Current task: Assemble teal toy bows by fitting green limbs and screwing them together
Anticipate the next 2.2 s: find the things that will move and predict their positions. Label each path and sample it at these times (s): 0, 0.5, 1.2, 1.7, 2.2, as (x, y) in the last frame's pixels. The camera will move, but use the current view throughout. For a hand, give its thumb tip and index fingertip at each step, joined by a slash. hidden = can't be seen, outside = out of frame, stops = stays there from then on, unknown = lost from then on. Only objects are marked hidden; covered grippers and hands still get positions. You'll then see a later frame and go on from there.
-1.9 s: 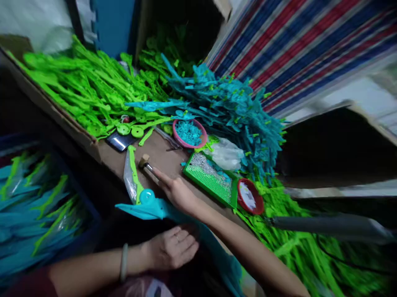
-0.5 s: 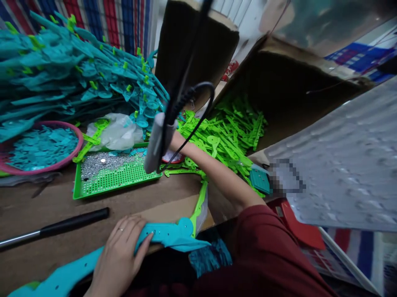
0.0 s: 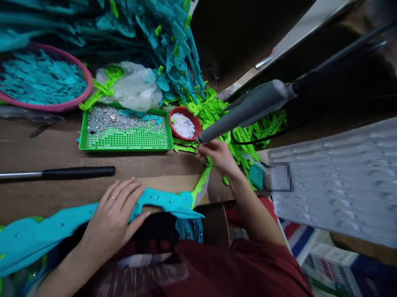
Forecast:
assembled teal bow with green limbs: (105, 210) (110, 210) (110, 237) hidden hidden
left hand: (146, 207)/(146, 187) (148, 205)/(150, 190) (103, 238)/(124, 225) unknown
right hand: (194, 144)/(195, 149) (166, 201)/(162, 203) (168, 241)/(163, 223) unknown

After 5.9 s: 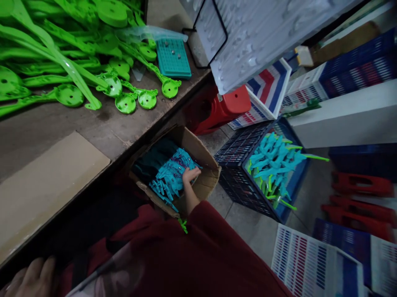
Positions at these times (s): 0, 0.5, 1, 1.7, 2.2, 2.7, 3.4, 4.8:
teal bow half-shell with wires: hidden hidden (185, 167) (242, 176) (220, 184) (179, 176) (164, 172) (161, 175)
right hand: (175, 169)/(177, 166) (165, 175)/(167, 171) (194, 180)/(193, 173) (224, 173)/(217, 169) (208, 166)/(200, 162) (169, 179)/(168, 175) (184, 177)/(181, 174) (196, 187)/(192, 181)

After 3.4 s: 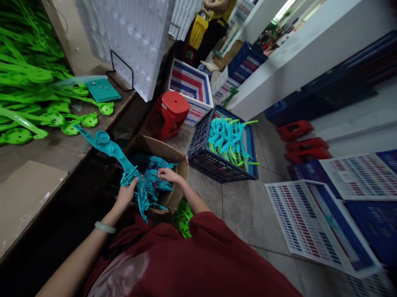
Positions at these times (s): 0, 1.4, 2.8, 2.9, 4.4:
teal bow half-shell with wires: (129, 173) (122, 171) (105, 170) (106, 170) (119, 170)
left hand: (139, 175)/(140, 175) (134, 174)/(136, 168) (118, 173)/(123, 167) (121, 172)/(125, 167) (130, 170)/(134, 167)
right hand: (155, 175)/(153, 175) (156, 172)/(152, 169) (145, 179)/(145, 177) (147, 177)/(146, 177) (146, 176)/(145, 171)

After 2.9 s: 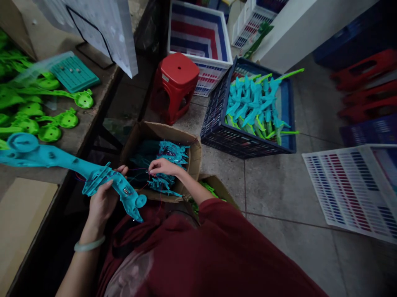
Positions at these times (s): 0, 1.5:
teal bow half-shell with wires: (97, 177) (114, 173)
left hand: (114, 177)/(120, 169) (125, 173)/(131, 166)

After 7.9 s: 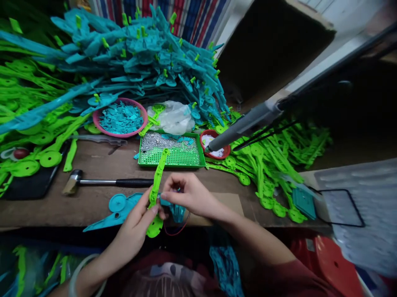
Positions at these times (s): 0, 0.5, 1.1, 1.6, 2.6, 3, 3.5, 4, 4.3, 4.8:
green bow limb with round hub: (156, 191) (159, 187) (147, 182) (132, 194) (122, 199) (158, 213) (165, 208) (171, 207) (167, 207) (166, 211)
left hand: (158, 203)/(159, 186) (158, 199)/(159, 186) (149, 192)/(153, 185) (137, 196)/(143, 190) (128, 209)/(130, 185) (155, 224)/(157, 192) (169, 208)/(168, 211) (170, 216)/(171, 196) (164, 215)/(167, 197) (167, 220)/(168, 202)
right hand: (156, 196)/(164, 197) (157, 196)/(167, 197) (171, 205)/(168, 196) (157, 220)/(158, 211) (168, 237)/(165, 228) (175, 205)/(168, 205) (178, 200)/(178, 208) (177, 204)/(184, 208) (178, 209)/(171, 210) (179, 211)/(172, 214)

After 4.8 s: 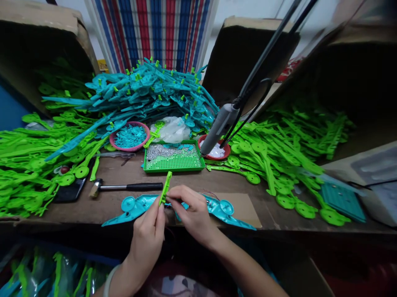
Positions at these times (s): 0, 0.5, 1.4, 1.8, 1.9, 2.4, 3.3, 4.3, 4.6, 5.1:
small hammer with black grip: (125, 187) (125, 187) (121, 182) (126, 163) stops
teal bow half-shell with wires: (176, 206) (176, 206) (176, 206) (176, 206) (178, 200) (195, 197) stops
green bow limb with round hub: (163, 200) (167, 214) (78, 210) (107, 197) (110, 196) (113, 196) (133, 190) stops
left hand: (164, 209)/(166, 197) (168, 213)/(178, 220) (84, 209)/(90, 209) (112, 195)/(115, 201) (112, 194)/(115, 201) (117, 202)/(112, 200) (138, 202)/(141, 194) (137, 200)/(139, 201) (138, 199)/(140, 202) (138, 200)/(143, 200)
right hand: (170, 198)/(165, 200) (171, 204)/(173, 195) (110, 181)/(109, 181) (128, 198)/(128, 187) (133, 212)/(133, 194) (140, 201)/(134, 200) (155, 205)/(152, 209) (157, 200)/(157, 204) stops

